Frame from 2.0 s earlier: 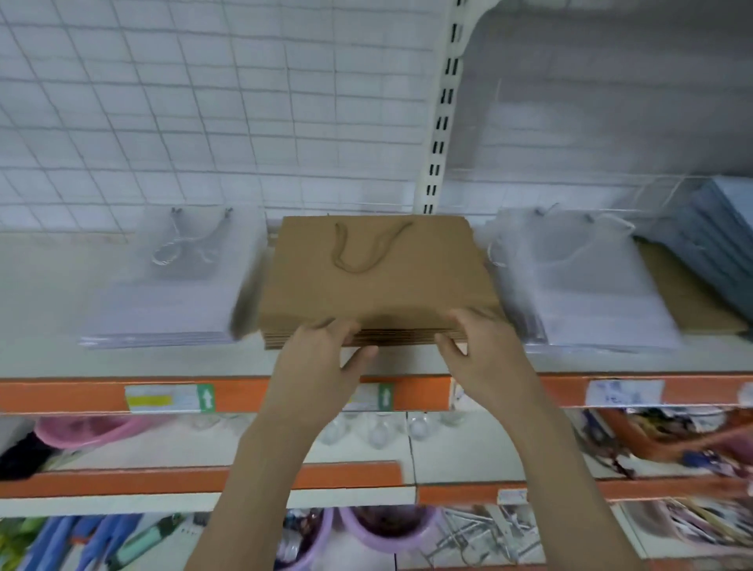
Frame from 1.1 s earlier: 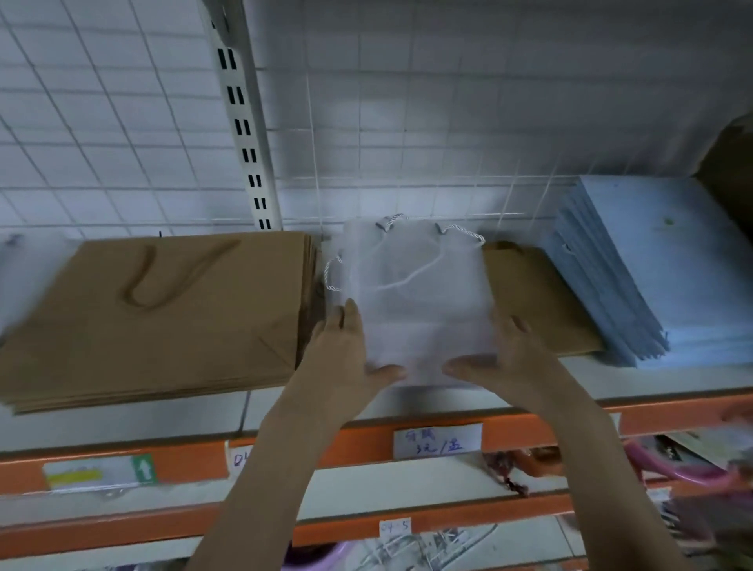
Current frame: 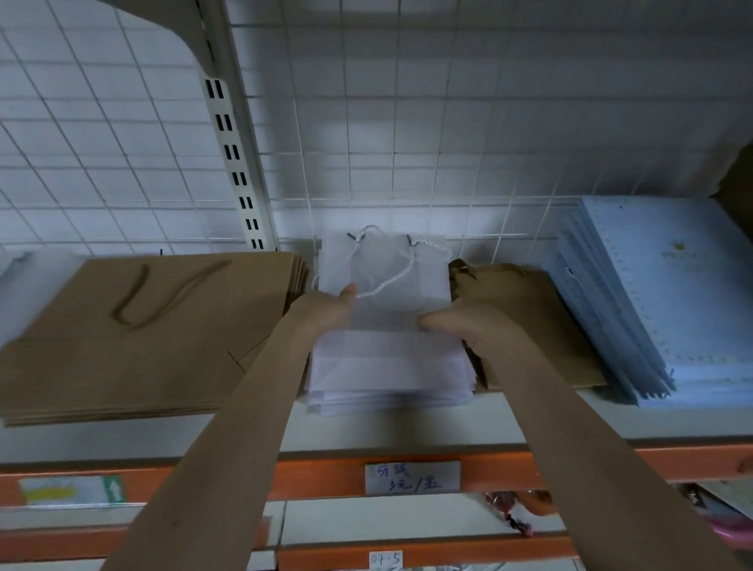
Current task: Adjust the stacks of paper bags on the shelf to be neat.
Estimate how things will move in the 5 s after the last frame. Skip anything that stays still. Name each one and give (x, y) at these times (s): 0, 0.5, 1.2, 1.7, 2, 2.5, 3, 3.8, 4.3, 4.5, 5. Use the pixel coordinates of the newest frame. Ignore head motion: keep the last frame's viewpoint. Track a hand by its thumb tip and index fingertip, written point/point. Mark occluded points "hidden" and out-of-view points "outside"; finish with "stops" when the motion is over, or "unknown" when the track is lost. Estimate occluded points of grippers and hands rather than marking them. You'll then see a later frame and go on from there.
stack of translucent white gift bags: (388, 324) (387, 321) (390, 319) (385, 312) (384, 315) (385, 311) (385, 305) (385, 312) stops
left hand: (356, 283)/(326, 301) (351, 266)/(322, 293) (383, 377)/(320, 315) (355, 402)/(310, 349) (355, 408)/(316, 359) (349, 395)/(320, 359) (332, 386)/(302, 326) (360, 331)/(332, 329) (356, 273)/(335, 281) (353, 275)/(333, 283) (349, 253)/(332, 271)
right hand: (411, 327)/(418, 328) (400, 289)/(414, 293) (416, 390)/(429, 332) (434, 404)/(441, 364) (436, 401)/(462, 382) (440, 398)/(454, 370) (439, 385)/(451, 357) (436, 360)/(456, 333) (408, 300)/(410, 294) (410, 302)/(407, 295) (437, 285)/(455, 300)

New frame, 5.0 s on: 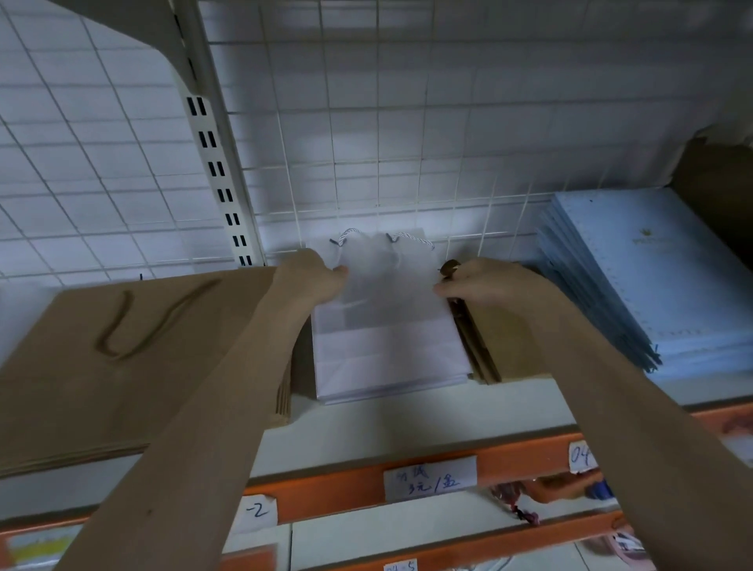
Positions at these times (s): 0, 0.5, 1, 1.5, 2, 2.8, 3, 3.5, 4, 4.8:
stack of translucent white gift bags: (386, 318) (370, 315) stops
stack of small brown paper bags: (508, 330) (517, 315) (517, 318) (510, 314) (504, 313) (526, 317) (511, 318) (512, 321) (512, 316) (515, 313)
left hand: (345, 261)/(329, 281) (523, 361)/(498, 338) (541, 383)/(479, 335) (518, 373)/(467, 330) (520, 372)/(467, 333) (488, 313)/(479, 305) (483, 297)/(472, 263) (478, 306)/(462, 298) (499, 374)/(475, 346) (521, 348)/(531, 352)
right hand: (434, 286)/(452, 299) (529, 376)/(535, 330) (544, 387)/(524, 322) (547, 374)/(532, 312) (553, 372)/(532, 305) (571, 303)/(577, 311) (558, 290)/(543, 285) (548, 296)/(537, 297) (574, 373)/(561, 303) (611, 314)/(618, 321)

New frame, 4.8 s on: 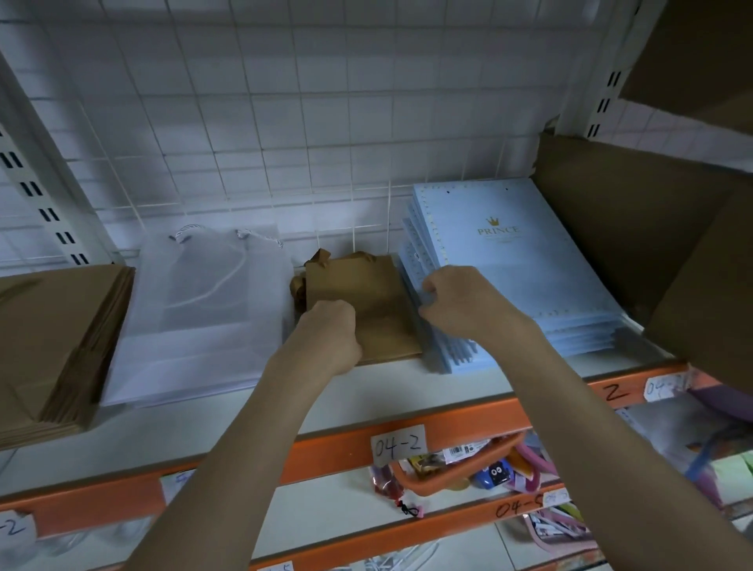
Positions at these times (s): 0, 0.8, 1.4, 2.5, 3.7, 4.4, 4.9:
stack of blue Prince paper bags: (508, 270) (502, 271) (493, 275) (495, 270) (503, 269) (510, 269) (511, 271)
left hand: (346, 341)/(345, 345) (459, 233)/(424, 272) (442, 245)/(440, 268) (474, 233)/(435, 258) (474, 361)/(447, 334) (467, 364)/(447, 345) (471, 365)/(440, 338)
right hand: (429, 303)/(433, 310) (537, 234)/(537, 247) (535, 220)/(523, 238) (546, 223)/(525, 250) (568, 350)/(578, 331) (579, 349)/(593, 335) (597, 338)/(589, 318)

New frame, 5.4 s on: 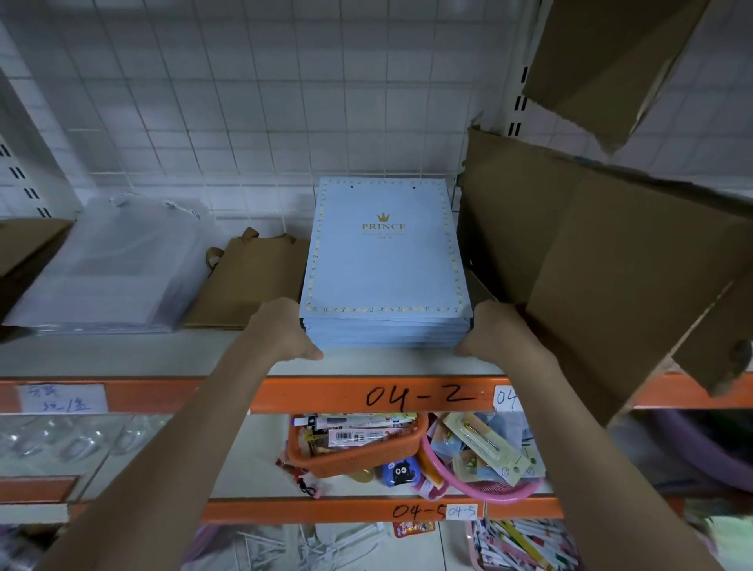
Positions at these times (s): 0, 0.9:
left hand: (323, 358)/(306, 336) (295, 346)/(283, 328)

